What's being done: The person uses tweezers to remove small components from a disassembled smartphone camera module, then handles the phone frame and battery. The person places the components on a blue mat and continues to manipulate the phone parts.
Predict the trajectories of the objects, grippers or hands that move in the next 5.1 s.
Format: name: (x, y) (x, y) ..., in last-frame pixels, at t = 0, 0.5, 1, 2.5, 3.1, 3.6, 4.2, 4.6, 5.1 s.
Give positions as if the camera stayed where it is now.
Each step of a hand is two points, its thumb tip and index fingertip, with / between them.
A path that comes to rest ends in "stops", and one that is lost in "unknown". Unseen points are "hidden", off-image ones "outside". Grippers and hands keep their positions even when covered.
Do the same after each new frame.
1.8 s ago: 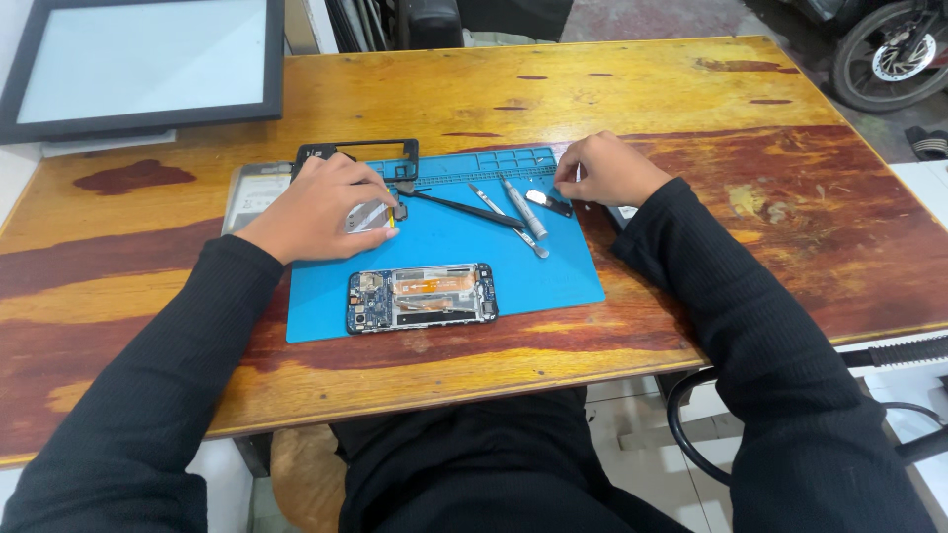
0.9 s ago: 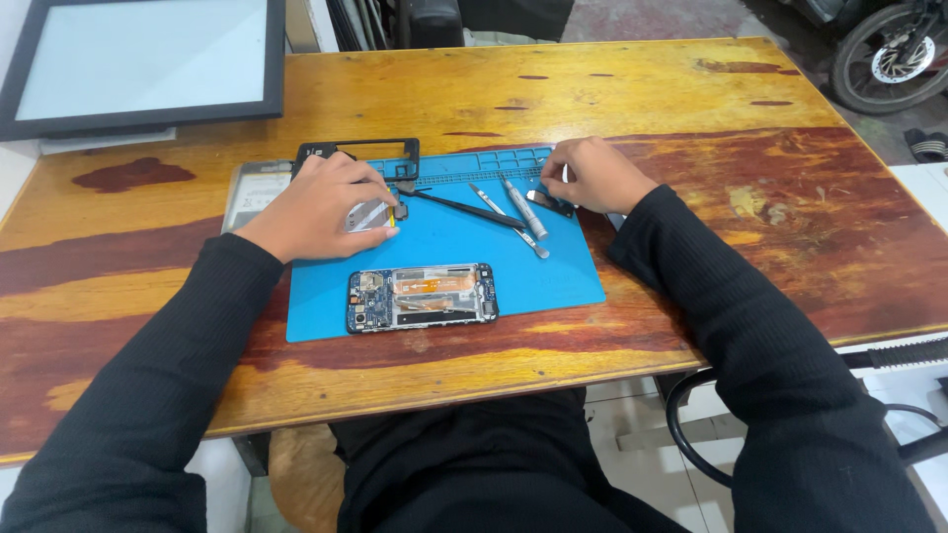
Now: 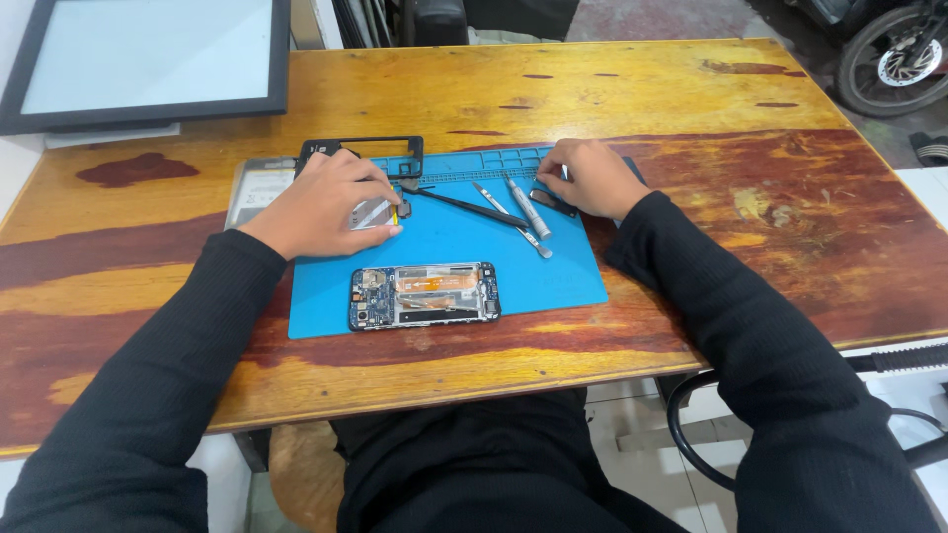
white phone battery with yellow edges: (372, 213) (373, 213) (372, 212) (365, 210) (362, 208) (362, 180) (450, 222) (458, 211) (483, 190)
silver precision screwdriver: (527, 207) (527, 207) (512, 201) (548, 180) (539, 193) (532, 199) (493, 197) stops
left hand: (393, 236)/(396, 209) (392, 233)/(395, 206) (393, 231)/(395, 208) (369, 201)/(367, 179) (366, 234)/(357, 192) (358, 177)/(350, 170) (429, 236)/(457, 236) (436, 241)/(465, 233) (411, 298)/(413, 221)
right hand: (546, 180)/(545, 176) (551, 174)/(551, 170) (517, 211)/(525, 201) (534, 193)/(539, 186) (525, 205)/(530, 195) (518, 209)/(513, 188) (493, 217)/(491, 196) (475, 245)/(454, 212) (493, 212)/(488, 187)

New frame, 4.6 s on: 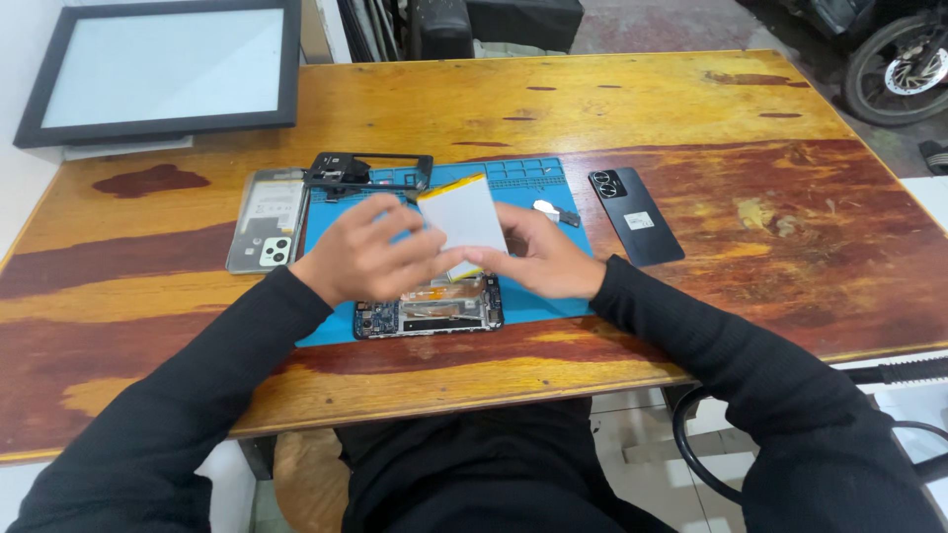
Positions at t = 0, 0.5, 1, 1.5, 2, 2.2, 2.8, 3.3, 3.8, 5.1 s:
white phone battery with yellow edges: (462, 222) (487, 202) (476, 237) (478, 234) (490, 223) (489, 225) (531, 163) (516, 188) (511, 198) (498, 237)
phone frame with circuit board: (430, 308) (430, 308) (430, 308) (430, 308) (430, 302) (432, 297) (427, 281) (428, 279) (424, 278) (262, 191)
left hand: (441, 251)/(468, 244) (416, 307)/(418, 232) (407, 330)/(418, 234) (401, 321)/(412, 247) (410, 335)/(416, 271) (409, 329)/(414, 266) (403, 312)/(407, 248) (402, 310)/(410, 248) (399, 311)/(402, 251) (283, 207)/(218, 207)
right hand: (479, 255)/(458, 223) (497, 223)/(491, 199) (487, 250)/(477, 236) (484, 261)/(471, 221) (492, 248)/(483, 212) (489, 251)/(478, 212) (532, 195)/(536, 140) (522, 220)/(515, 164) (515, 230)/(506, 175) (504, 268)/(486, 212)

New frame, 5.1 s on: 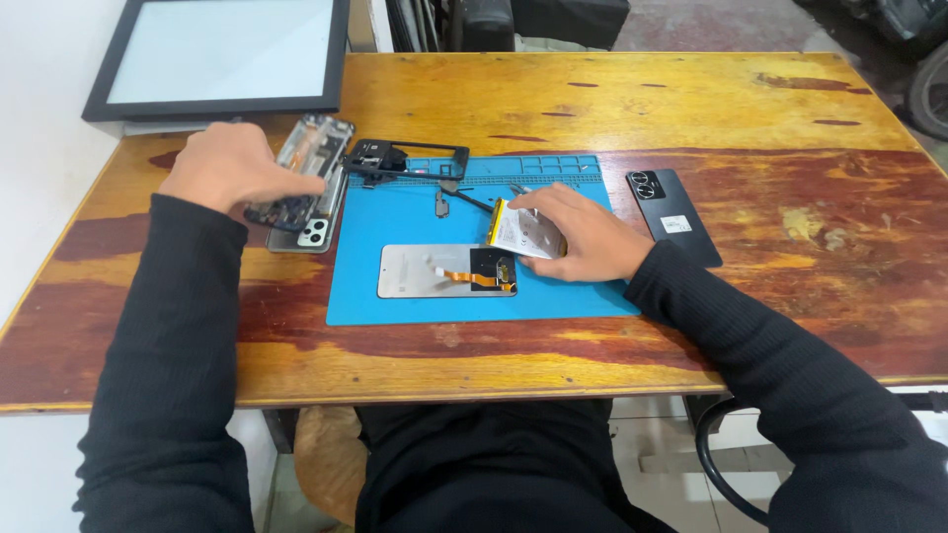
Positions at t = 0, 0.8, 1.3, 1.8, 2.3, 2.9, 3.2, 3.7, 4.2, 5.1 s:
white phone battery with yellow edges: (526, 231) (527, 242) (531, 224) (588, 167) (575, 180) (575, 182) (563, 176) (570, 177) (578, 179) (578, 179)
silver precision screwdriver: (520, 190) (520, 190) (520, 190) (520, 190) (520, 190) (520, 190) (541, 203) (540, 178) (517, 201) (519, 212)
phone frame with circuit board: (301, 172) (299, 195) stops
phone display panel with orange flex cable: (447, 271) (447, 271) (451, 267) (451, 268) (444, 264) (375, 197) (388, 206) (409, 220) (419, 227) (418, 228)
left hand: (316, 190)/(255, 187) (342, 167)/(277, 142) (398, 300)/(406, 235) (395, 300)/(411, 241) (400, 288)/(403, 235) (383, 132)/(384, 124) (411, 151)/(406, 146) (429, 170)/(434, 164) (445, 180)/(453, 178) (446, 184)/(451, 185)
right hand: (529, 262)/(514, 205) (532, 276)/(516, 223) (534, 258)/(523, 205) (578, 191)/(592, 153) (567, 203)/(575, 173) (567, 195)/(573, 179) (552, 211)/(556, 201) (548, 191)/(549, 177) (524, 214)/(513, 184) (518, 220)/(508, 194)

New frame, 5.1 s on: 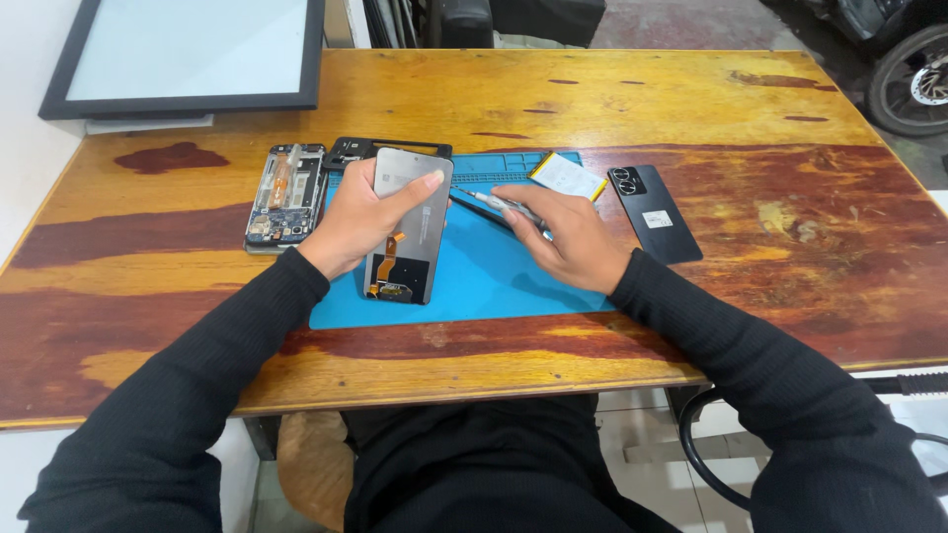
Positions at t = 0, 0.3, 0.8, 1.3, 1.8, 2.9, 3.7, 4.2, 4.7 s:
silver precision screwdriver: (514, 210) (507, 217) (471, 229) (486, 216) (493, 215) (465, 227) (494, 230) (501, 233) (502, 236)
right hand: (506, 217)/(496, 191) (504, 224)/(492, 200) (491, 245)/(465, 214) (502, 221)/(494, 193) (500, 221)/(491, 194) (498, 231)/(482, 207) (494, 236)/(482, 217) (494, 242)/(481, 222) (493, 245)/(482, 226)

